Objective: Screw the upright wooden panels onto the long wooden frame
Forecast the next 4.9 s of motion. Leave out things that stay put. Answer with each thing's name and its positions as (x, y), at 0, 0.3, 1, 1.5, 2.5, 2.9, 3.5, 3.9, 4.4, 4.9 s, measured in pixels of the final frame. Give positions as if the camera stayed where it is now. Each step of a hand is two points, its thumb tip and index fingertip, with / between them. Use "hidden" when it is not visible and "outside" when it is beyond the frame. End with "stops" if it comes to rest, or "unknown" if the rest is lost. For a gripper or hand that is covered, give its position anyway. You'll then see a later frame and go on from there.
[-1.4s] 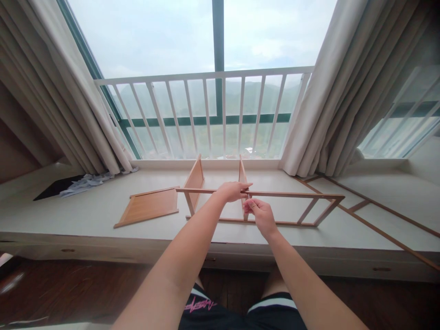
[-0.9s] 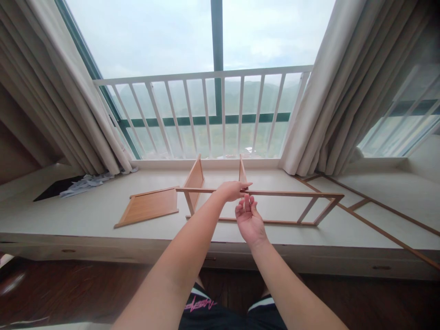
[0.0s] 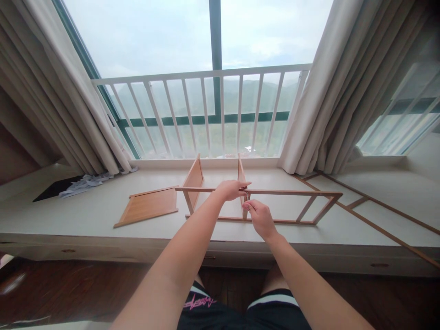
right hand: (247, 204)/(244, 209) (248, 203)/(244, 208) (252, 198)/(248, 198) (252, 200)/(248, 198) (245, 201)/(241, 206) (249, 198)/(243, 201) (251, 197)/(243, 197) (246, 203)/(247, 198) (250, 203)/(247, 201) (250, 203)/(247, 211)

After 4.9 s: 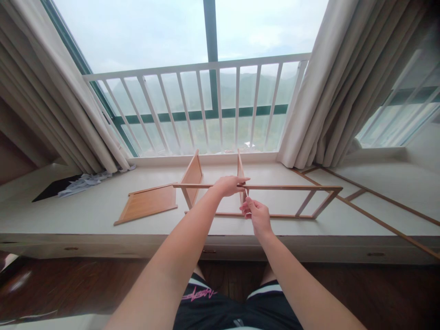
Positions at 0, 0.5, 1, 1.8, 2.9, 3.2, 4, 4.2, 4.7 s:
right hand: (248, 197)/(244, 205) (250, 196)/(247, 198) (249, 201)/(240, 189) (246, 198)/(248, 203) (244, 196)/(244, 206) (247, 197)/(246, 206) (244, 196)/(241, 204) (243, 198)/(248, 207) (245, 195)/(246, 204)

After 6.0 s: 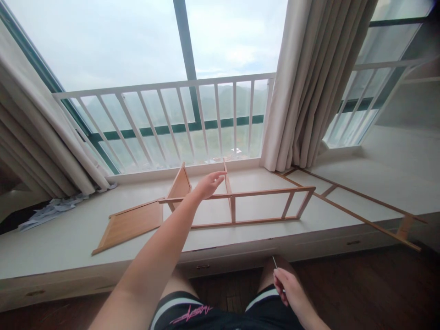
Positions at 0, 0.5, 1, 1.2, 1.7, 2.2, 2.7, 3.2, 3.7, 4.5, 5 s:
small metal hex key: (275, 263) (272, 271) (269, 230) (255, 209) (237, 210) (237, 209) (238, 208) (239, 205) (240, 203) (234, 202) (233, 201)
left hand: (224, 179)/(227, 175) (210, 286)/(217, 293) (224, 287)/(223, 292) (221, 248)/(224, 245) (230, 226)/(230, 216) (231, 224)/(233, 221) (227, 224)/(229, 220) (232, 205)/(232, 191) (232, 200)/(235, 188) (229, 196)/(236, 187) (230, 196)/(236, 187)
right hand: (272, 270)/(276, 285) (277, 283)/(272, 286) (269, 231)/(264, 239) (256, 210)/(256, 218) (238, 208)/(238, 213) unknown

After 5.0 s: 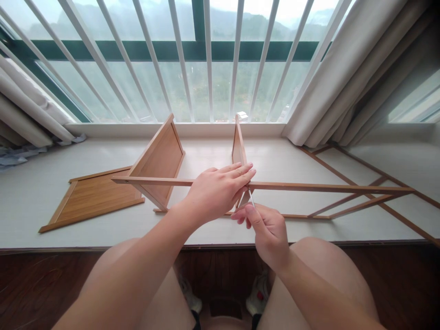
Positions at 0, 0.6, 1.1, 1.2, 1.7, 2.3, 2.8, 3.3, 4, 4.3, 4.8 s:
right hand: (248, 210)/(234, 220) (250, 212)/(238, 234) (247, 212)/(259, 228) (246, 213)/(259, 229) (244, 213)/(259, 228) (246, 212)/(253, 230) (244, 212)/(262, 228) (242, 212)/(262, 227) (244, 212)/(270, 222) (245, 214)/(265, 221) (252, 216)/(265, 216)

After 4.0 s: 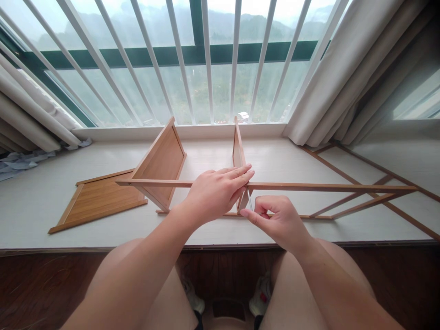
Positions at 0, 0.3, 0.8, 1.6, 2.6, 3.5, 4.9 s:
right hand: (244, 213)/(269, 222) (244, 214)/(265, 221) (251, 217)/(263, 217) (248, 209)/(233, 214) (250, 211)/(238, 214) (250, 210)/(241, 213) unknown

